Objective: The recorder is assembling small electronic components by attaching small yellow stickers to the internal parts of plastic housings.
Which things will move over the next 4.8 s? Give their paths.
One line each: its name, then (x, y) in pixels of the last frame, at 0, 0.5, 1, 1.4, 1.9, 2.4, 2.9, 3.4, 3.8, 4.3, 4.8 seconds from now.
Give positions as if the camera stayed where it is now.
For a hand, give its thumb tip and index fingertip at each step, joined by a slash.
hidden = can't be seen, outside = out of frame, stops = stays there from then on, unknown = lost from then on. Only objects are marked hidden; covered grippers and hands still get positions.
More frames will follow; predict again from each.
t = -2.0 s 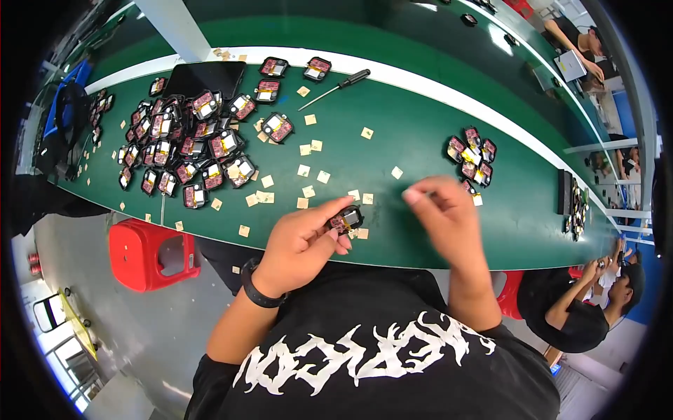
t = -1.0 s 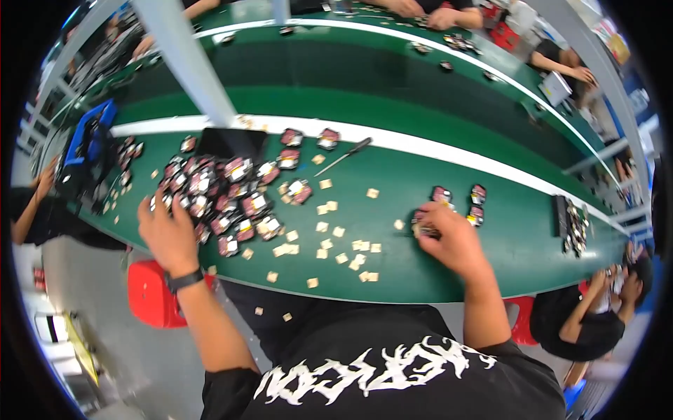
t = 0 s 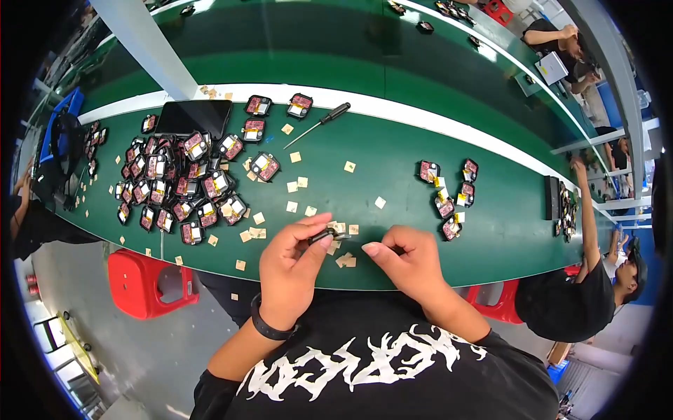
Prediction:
black plastic housing with red circuit board: (321, 236) (321, 225) (327, 230) (333, 236) (333, 239) (329, 236) (327, 241) (334, 241) (340, 248) (341, 257) (147, 186)
metal tweezers: (357, 251) (346, 239) (345, 235) hidden hidden hidden (368, 226) hidden hidden hidden hidden
left hand: (323, 240)/(319, 229) (320, 233)/(315, 213) (321, 236)/(318, 216) (326, 237)/(327, 217) (332, 242)/(327, 229) (329, 245)/(327, 232) (325, 252)/(323, 234) (337, 250)/(339, 229) (339, 255)/(345, 231) (331, 269)/(345, 237) (148, 191)/(142, 178)
right hand: (364, 248)/(383, 258) (354, 253)/(360, 238) (345, 248)/(355, 239) (348, 230)/(352, 218) (349, 247)/(353, 245) (340, 242)/(341, 242) (334, 241)/(348, 236) (342, 242)/(344, 235) (344, 252)/(346, 245) (346, 257)/(353, 253) (425, 186)/(433, 165)

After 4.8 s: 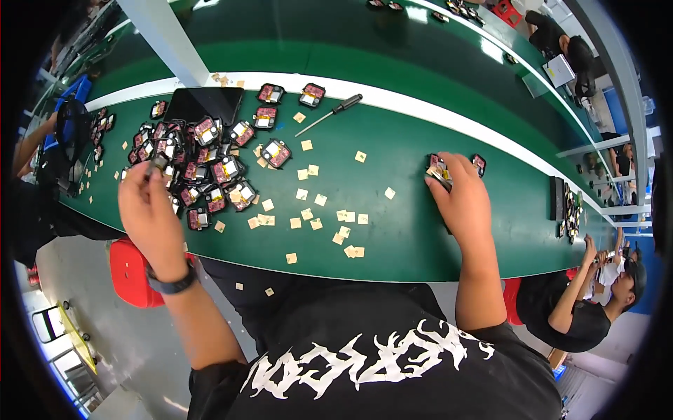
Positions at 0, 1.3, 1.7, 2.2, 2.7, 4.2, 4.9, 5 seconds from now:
black plastic housing with red circuit board: (437, 168) (345, 233) (348, 235) (343, 233) stops
metal tweezers: hidden (381, 239) (366, 238) (363, 234) hidden hidden hidden hidden
left hand: (158, 173)/(152, 160) (338, 241)/(346, 215) (336, 241)/(346, 215) (338, 239)/(347, 216) (340, 238)/(346, 219) (335, 236)/(341, 218) stops
right hand: (435, 179)/(443, 159) (363, 240)/(391, 250) (371, 244)/(376, 237) (369, 241)/(374, 237) (356, 244)/(361, 242) (353, 237)/(355, 236) stops

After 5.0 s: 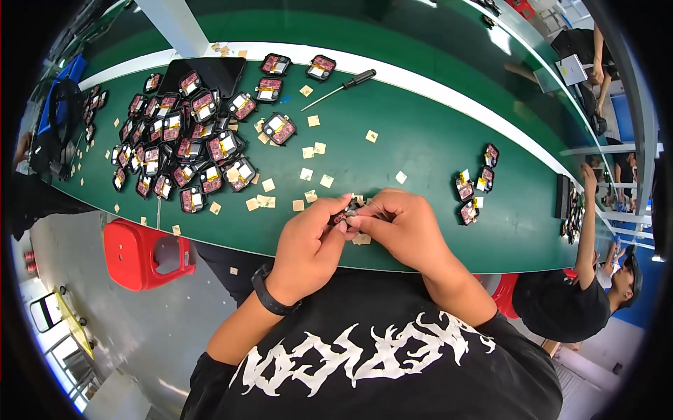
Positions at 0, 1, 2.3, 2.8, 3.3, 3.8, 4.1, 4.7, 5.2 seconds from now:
black plastic housing with red circuit board: (346, 214) (344, 218) (357, 242) (185, 181) (134, 132) hidden hidden hidden hidden
black plastic housing with red circuit board: (464, 188) (464, 188) (464, 188) (463, 184) (409, 209) (348, 209) stops
metal tweezers: hidden (375, 200) (395, 229) (389, 216) (383, 205) (377, 193) (375, 197) (372, 205) (370, 212)
left hand: (338, 226)/(348, 201) (340, 226)/(349, 200) (343, 259)/(357, 221) (189, 185)/(183, 165) (150, 132)/(135, 119) (349, 233)/(344, 182) (348, 223)/(347, 184) stops
right hand: (356, 219)/(360, 221) (353, 215)/(353, 210) (373, 242)/(375, 231) (455, 195)/(467, 169) (401, 224)/(404, 183) (346, 202)/(352, 188) (357, 217)/(365, 203) (381, 211)/(376, 199) (374, 219)/(371, 210)

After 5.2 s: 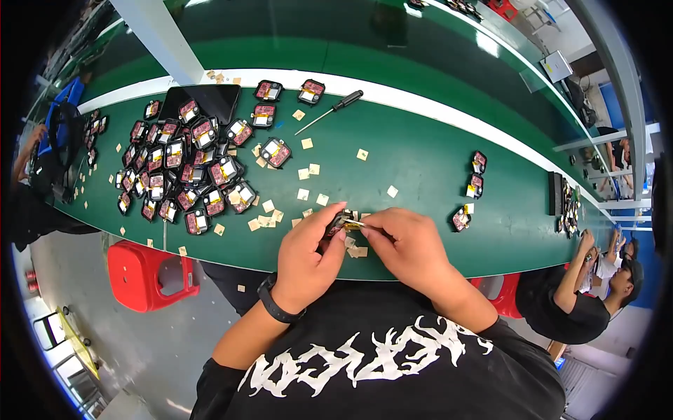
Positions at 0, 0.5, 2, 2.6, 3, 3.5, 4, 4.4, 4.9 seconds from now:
black plastic housing with red circuit board: (340, 224) (334, 231) (334, 231) (332, 226) (336, 232) (339, 229) (338, 222) (328, 223) (139, 166)
black plastic housing with red circuit board: (462, 218) (462, 218) (462, 218) (462, 218) (462, 218) (462, 218) (460, 216) (426, 230) (412, 230)
metal tweezers: (365, 226) (367, 234) (381, 239) hidden hidden hidden hidden hidden hidden
left hand: (341, 235)/(342, 204) (335, 236)/(344, 209) (331, 232)/(342, 217) (329, 234)/(338, 209) (330, 238)/(343, 212) (337, 236)/(340, 216) (329, 232)/(338, 205) (321, 229)/(320, 198) (144, 157)/(130, 150)
right hand: (369, 232)/(366, 224) (363, 238)/(361, 229) (355, 237)/(354, 229) (347, 234)/(345, 225) (343, 224)/(354, 221) (344, 226)/(356, 227) (451, 225)/(466, 203) (421, 242)/(423, 209) (405, 242)/(418, 214)

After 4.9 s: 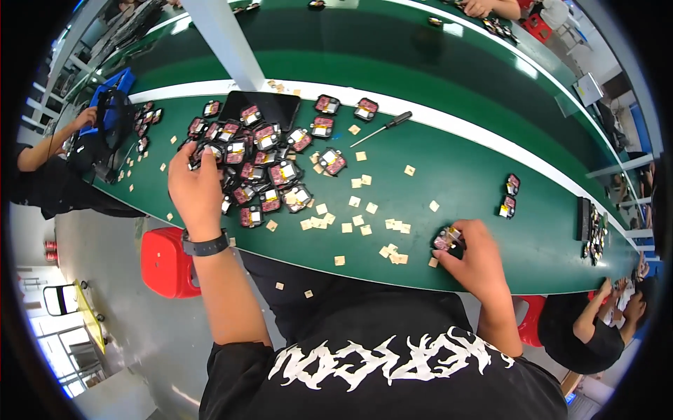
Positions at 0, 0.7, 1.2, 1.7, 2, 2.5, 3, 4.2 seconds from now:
black plastic housing with red circuit board: (449, 243) (406, 235) (408, 244) (414, 246) (411, 251) stops
metal tweezers: hidden hidden (426, 243) (421, 248) (420, 251) (431, 260) (422, 254) (452, 244)
left hand: (206, 148)/(191, 141) (407, 244)/(415, 220) (403, 254)/(412, 229) (405, 244)/(415, 230) (402, 243)/(413, 235) (402, 242)/(414, 240) (400, 240)/(410, 243) (398, 249)/(412, 243)
right hand: (442, 254)/(455, 229) (434, 244)/(441, 234) (434, 251)/(439, 248) (430, 255)/(432, 252) (428, 257)/(428, 252) (427, 264)/(423, 260) (429, 258)/(426, 254) (437, 241)/(445, 256)

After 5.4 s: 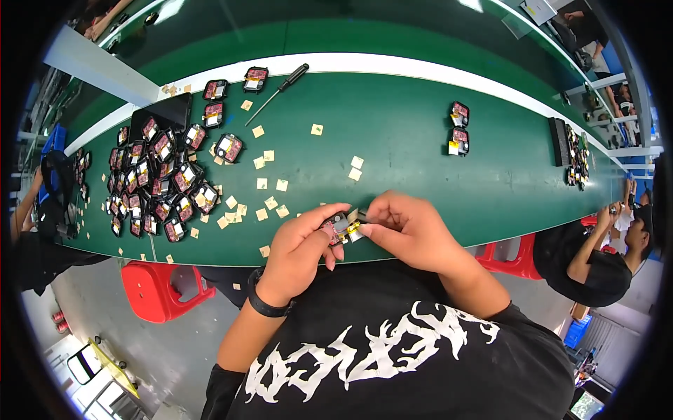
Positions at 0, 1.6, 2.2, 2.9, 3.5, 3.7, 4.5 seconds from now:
black plastic housing with red circuit board: (340, 228) (336, 222) (332, 226) (335, 232) (298, 236) (292, 239) (129, 180)
black plastic housing with red circuit board: (459, 142) (459, 142) (459, 142) (459, 142) (463, 143) (457, 147) (380, 205)
metal tweezers: (368, 216) (368, 210) (365, 201) hidden hidden hidden hidden
left hand: (326, 230)/(346, 208) (331, 233)/(340, 198) (329, 238)/(344, 204) (336, 240)/(339, 209) (288, 252)/(292, 209) (274, 264)/(286, 208) (146, 174)/(127, 167)
right hand: (365, 232)/(368, 222) (348, 222)/(347, 223) (340, 228)/(353, 219) (346, 229)/(347, 227) (458, 151)/(481, 141) (449, 158)/(470, 140) (376, 218)/(379, 181)

